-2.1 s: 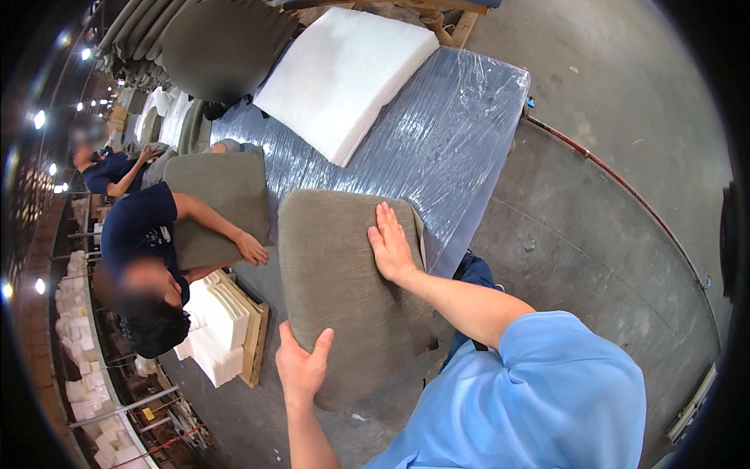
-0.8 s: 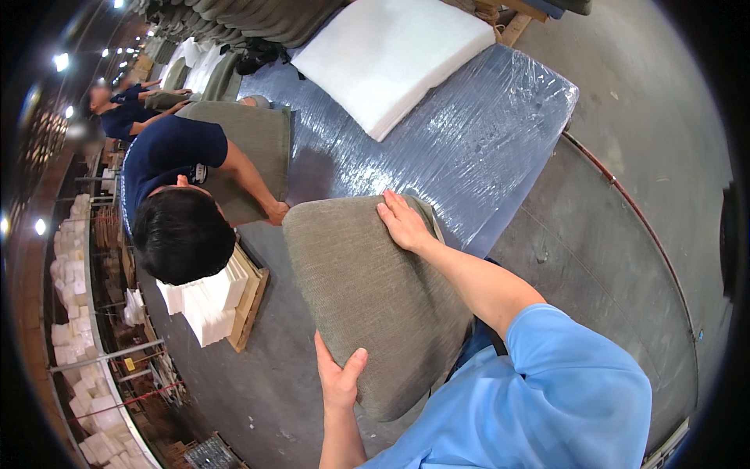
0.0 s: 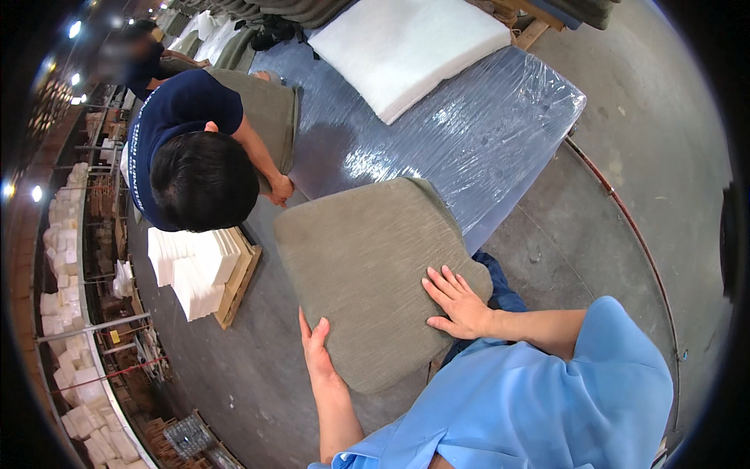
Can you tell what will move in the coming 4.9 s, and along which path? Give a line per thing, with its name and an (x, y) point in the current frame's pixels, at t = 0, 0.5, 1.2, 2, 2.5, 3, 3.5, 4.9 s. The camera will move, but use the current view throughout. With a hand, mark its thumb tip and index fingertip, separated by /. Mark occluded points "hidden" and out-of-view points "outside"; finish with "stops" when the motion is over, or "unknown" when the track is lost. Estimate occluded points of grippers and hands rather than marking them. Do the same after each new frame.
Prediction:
olive-green fabric seat cushion: (377, 281) (412, 274) (408, 264) (408, 257) stops
left hand: (327, 320)/(310, 303) (342, 329)/(357, 317) (361, 317)/(356, 313) (393, 229)/(374, 215) (393, 215)/(376, 201) (394, 212)/(376, 199) (399, 217)/(382, 204) (450, 256)/(422, 238)
right hand: (430, 316)/(427, 275) (483, 325)/(458, 294) (453, 302)/(436, 271) (407, 236)/(393, 214) (409, 217)/(398, 196) (409, 217)/(397, 197) (408, 217)/(398, 197) (384, 237)/(374, 211)

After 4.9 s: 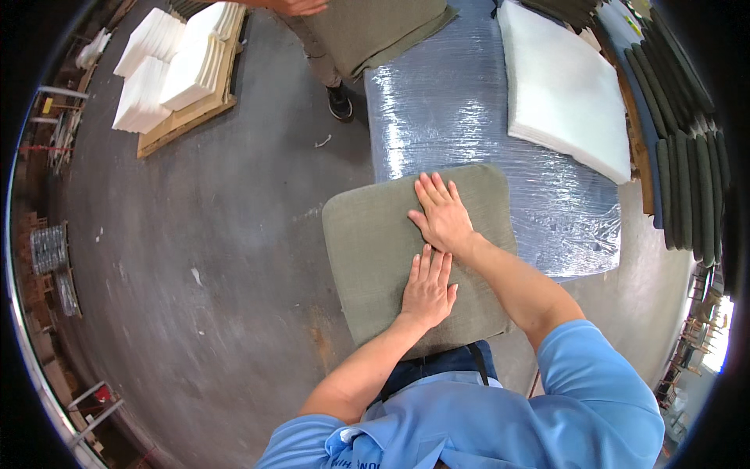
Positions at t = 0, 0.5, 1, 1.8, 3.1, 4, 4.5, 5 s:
olive-green fabric seat cushion: (420, 258) (419, 259) (418, 259) (416, 258) (421, 260) (483, 254) (541, 238) (534, 244)
left hand: (456, 286)/(446, 252) (456, 289)/(447, 252) (457, 286)/(448, 248) (462, 289)/(452, 252) (369, 281)/(342, 261) (501, 313)/(455, 239) (543, 254)/(520, 203) (530, 237)/(505, 186)
right hand: (411, 219)/(420, 185) (409, 212)/(423, 177) (439, 138)/(445, 134) (389, 170)/(402, 137) (442, 212)/(454, 179) (501, 176)/(486, 168) (561, 214)/(524, 197) (589, 229)/(569, 173)

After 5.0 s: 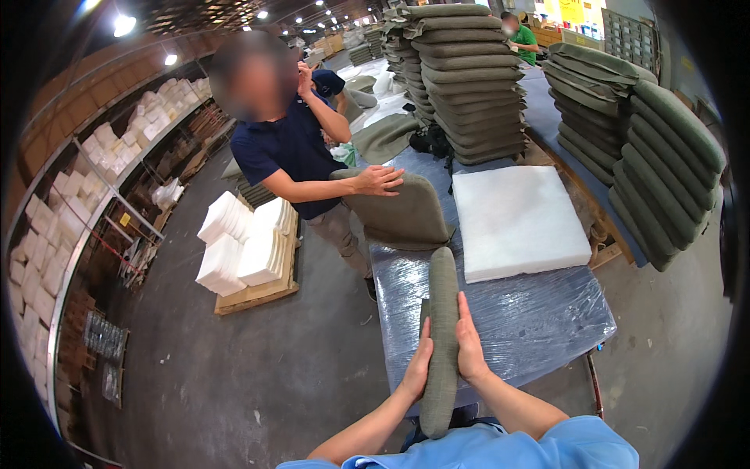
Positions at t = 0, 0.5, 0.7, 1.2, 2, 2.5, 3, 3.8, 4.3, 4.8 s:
olive-green fabric seat cushion: (443, 338) (433, 335) (433, 333) (435, 332) (436, 326) (430, 320) (431, 326) (426, 337) (452, 341) (437, 380)
left hand: (431, 333)/(428, 313) (426, 325)/(419, 299) (421, 321)/(416, 296) (424, 267)/(420, 252) (429, 236)/(435, 239) (434, 361)/(414, 325) (428, 399)/(408, 355) (332, 380)/(361, 367) (364, 388)/(385, 377) (352, 357)/(371, 347)
right hand: (464, 316)/(463, 292) (439, 317)/(451, 291) (436, 316)/(449, 288) (431, 263)/(442, 242) (433, 234)/(434, 239) (424, 314)/(447, 287) (424, 245)/(424, 247) (502, 235)/(488, 244) (499, 270)/(492, 273) (528, 353)/(527, 365)

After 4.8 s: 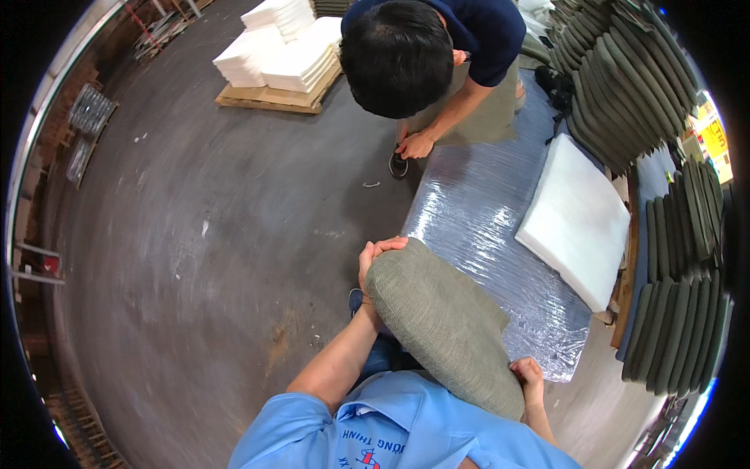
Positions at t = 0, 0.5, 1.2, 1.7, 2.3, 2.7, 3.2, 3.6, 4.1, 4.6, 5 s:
olive-green fabric seat cushion: (445, 326) (423, 319) (424, 317) (492, 344) (564, 341) (548, 333) (595, 315) (596, 330) (601, 322) (592, 320) (596, 310)
left hand: (368, 240)/(401, 244) (341, 271)/(359, 245) (349, 277)/(354, 248) (468, 263)/(475, 227) (597, 302)/(610, 272) (570, 284)/(582, 268) (545, 331)/(584, 275) (537, 346)/(577, 299) (526, 356)/(574, 322) (528, 363)/(563, 324) (538, 323)/(562, 287)
right hand: (529, 356)/(519, 364) (397, 299)/(384, 259) (379, 250)/(366, 254) (520, 248)/(479, 253) (599, 364)/(600, 321) (577, 358)/(580, 318) (592, 321)/(598, 290) (559, 347)/(589, 313) (564, 322)/(575, 325) (562, 326)/(568, 333) (549, 343)/(572, 307)

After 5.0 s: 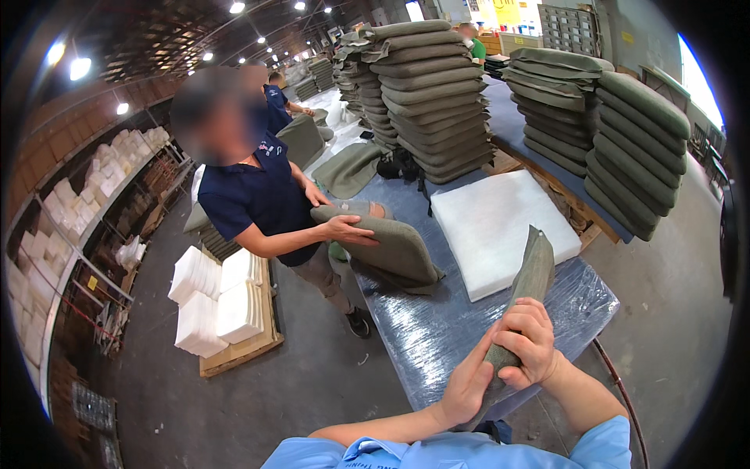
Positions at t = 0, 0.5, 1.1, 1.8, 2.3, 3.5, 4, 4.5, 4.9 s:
olive-green fabric seat cushion: (521, 314) (530, 315) (529, 312) (545, 324) (540, 326) (525, 336) (528, 335) (534, 344) (559, 323)
left hand: (493, 367)/(492, 326) (499, 359)/(512, 331) (520, 337)/(527, 296) (517, 367)/(510, 316) (502, 378)/(506, 343) (508, 356)/(511, 338) (501, 383)/(499, 365) (519, 392)/(515, 357) (534, 357)/(528, 331)
right hand: (496, 378)/(499, 338) (503, 366)/(520, 352) (541, 282)/(531, 282) (518, 363)/(523, 314) (496, 377)/(505, 339) (515, 361)/(524, 339) (501, 372)/(517, 368) (514, 359)/(533, 361) (542, 340)/(540, 327)

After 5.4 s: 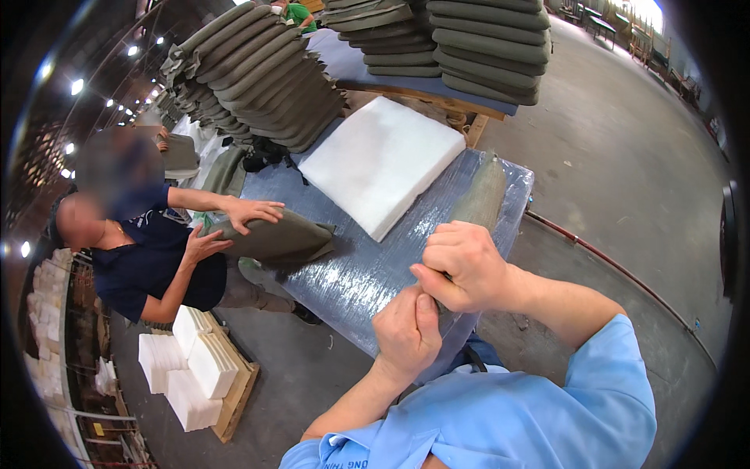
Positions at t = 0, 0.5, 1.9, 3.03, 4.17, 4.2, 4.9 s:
olive-green fabric seat cushion: (466, 234) (461, 260) (437, 242) (422, 255) (396, 271) stops
left hand: (427, 294)/(430, 292) (454, 320)/(418, 290) (434, 312)/(397, 272) (392, 325)/(364, 299) (357, 324)/(343, 316) (356, 324)/(344, 318) (369, 343)/(344, 324)
right hand: (419, 272)/(444, 275) (407, 283)/(429, 281) (435, 286)/(411, 253) (365, 290)/(386, 287) (375, 315)/(367, 286) (374, 315)/(367, 287) (361, 332)/(371, 314)

